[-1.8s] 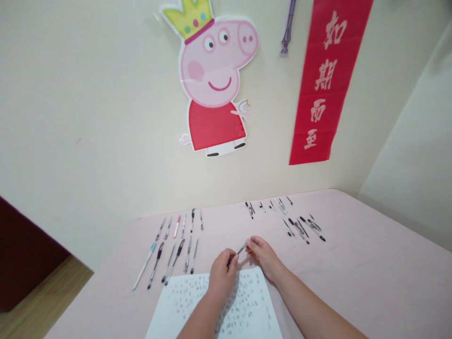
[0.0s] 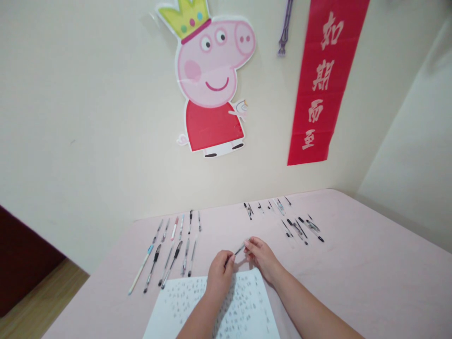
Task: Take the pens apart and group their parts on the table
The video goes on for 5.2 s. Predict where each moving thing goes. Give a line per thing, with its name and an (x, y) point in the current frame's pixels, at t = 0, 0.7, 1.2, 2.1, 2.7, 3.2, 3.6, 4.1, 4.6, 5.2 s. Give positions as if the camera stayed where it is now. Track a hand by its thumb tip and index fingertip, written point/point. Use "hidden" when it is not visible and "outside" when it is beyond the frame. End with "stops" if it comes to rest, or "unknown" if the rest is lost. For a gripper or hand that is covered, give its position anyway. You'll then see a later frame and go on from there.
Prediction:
small clear pen tip: hidden (248, 241) (248, 240) (259, 231) (257, 242) hidden hidden hidden hidden hidden
left hand: (233, 256)/(235, 260) (232, 255)/(235, 261) (232, 255)/(235, 260) (231, 255)/(233, 258) (231, 254)/(232, 258) (232, 255)/(233, 258) (233, 258)/(234, 259) (232, 256)/(233, 257) (229, 255)/(230, 255) (229, 255)/(229, 252)
right hand: (245, 242)/(246, 247) (248, 239)/(245, 238) (249, 237)/(248, 238) (263, 227)/(262, 228) (258, 242)/(255, 240) (247, 239)/(245, 238) (247, 238)/(247, 240) (256, 233)/(252, 231) (253, 248)/(250, 252) (244, 250)/(236, 242)

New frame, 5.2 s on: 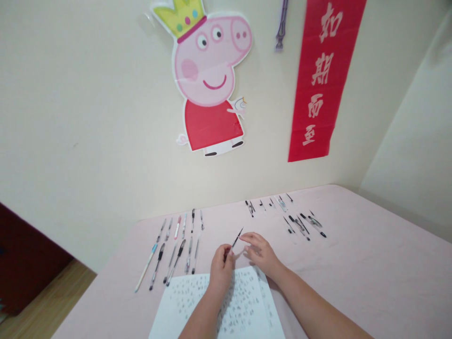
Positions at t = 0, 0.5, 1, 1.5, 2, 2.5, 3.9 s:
black ink refill: (237, 237) (251, 227) (253, 231) (256, 234) (260, 235) (258, 238) (258, 238)
left hand: (231, 252)/(232, 249) (233, 253)/(233, 250) (232, 253)/(232, 249) (230, 253)/(232, 247) (232, 255)/(233, 248) (234, 256)/(234, 250) (225, 247)/(221, 242)
right hand: (247, 247)/(238, 239) (253, 238)/(247, 228) unknown

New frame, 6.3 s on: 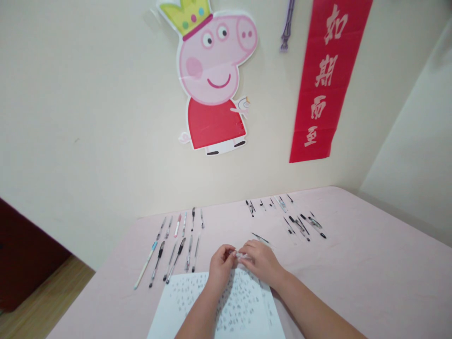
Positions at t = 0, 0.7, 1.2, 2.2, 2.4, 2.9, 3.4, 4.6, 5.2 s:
clear pen barrel: (239, 254) (248, 247) (249, 245) (248, 243) (255, 236) (266, 227) (267, 229) (269, 228) (272, 227)
black ink refill: (261, 237) (261, 237) (257, 236) hidden hidden hidden hidden (277, 224) (278, 222)
short black pen part: (256, 242) (256, 242) (256, 242) hidden hidden hidden hidden (274, 231) hidden
right hand: (243, 257)/(240, 254) (255, 250)/(252, 252) (253, 253)/(257, 231) (253, 246)/(244, 239) (259, 240)/(251, 232) (271, 232)/(265, 224) (271, 232)/(266, 225) (273, 234)/(271, 223) (269, 232)/(266, 235)

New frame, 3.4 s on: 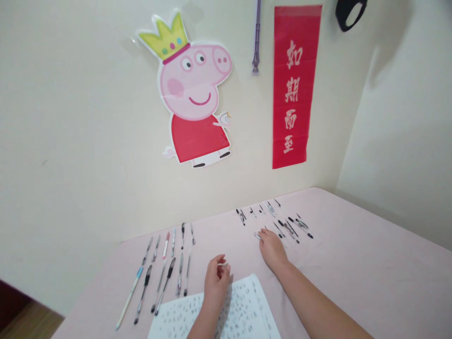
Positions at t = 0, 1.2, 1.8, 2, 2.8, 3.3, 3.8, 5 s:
slim gray pen: (188, 273) (188, 273) (188, 273) (188, 273) (188, 273) (188, 273) (187, 263) (220, 264)
left hand: (229, 265)/(224, 258) (228, 265)/(224, 257) (229, 265)/(224, 257) (230, 265)/(224, 257) (224, 265)/(223, 257) (218, 265)/(218, 257) (190, 269)/(191, 267) (221, 269)/(225, 259)
right hand: (262, 239)/(257, 233) (265, 240)/(262, 230) (261, 239)/(258, 243) (262, 238)/(258, 243) (230, 269)/(227, 274) (234, 271)/(233, 276) (234, 272)/(232, 277) (232, 255)/(234, 261)

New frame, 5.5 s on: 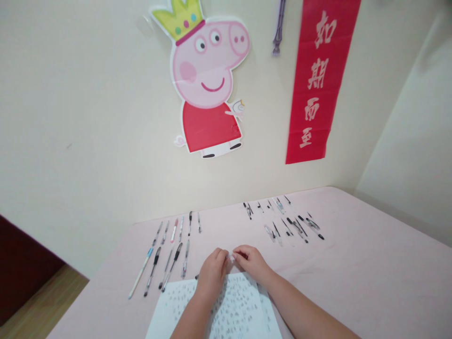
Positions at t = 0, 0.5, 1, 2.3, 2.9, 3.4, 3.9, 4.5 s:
slim gray pen: (218, 263) (219, 265) (219, 265) (217, 257) (215, 250) stops
left hand: (226, 259)/(231, 260) (229, 260)/(233, 264) (228, 262)/(232, 265) (221, 251)/(225, 250) (208, 244)/(212, 243) (222, 250)/(222, 246) stops
right hand: (234, 254)/(230, 256) (235, 257)/(230, 258) (235, 258)/(231, 258) (239, 253)/(237, 254) (239, 245)/(238, 256) (237, 248)/(242, 260) (234, 251)/(237, 258) (235, 253)/(236, 255)

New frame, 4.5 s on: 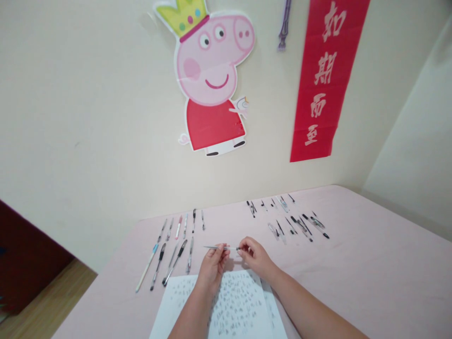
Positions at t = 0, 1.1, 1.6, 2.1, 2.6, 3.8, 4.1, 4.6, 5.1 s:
right hand: (238, 250)/(240, 252) (239, 249)/(240, 255) (241, 244)/(241, 255) (240, 251)/(239, 252) (241, 250)/(239, 251) (243, 258)/(238, 259) (245, 252)/(240, 253) (245, 250)/(237, 250) (239, 254)/(232, 251)

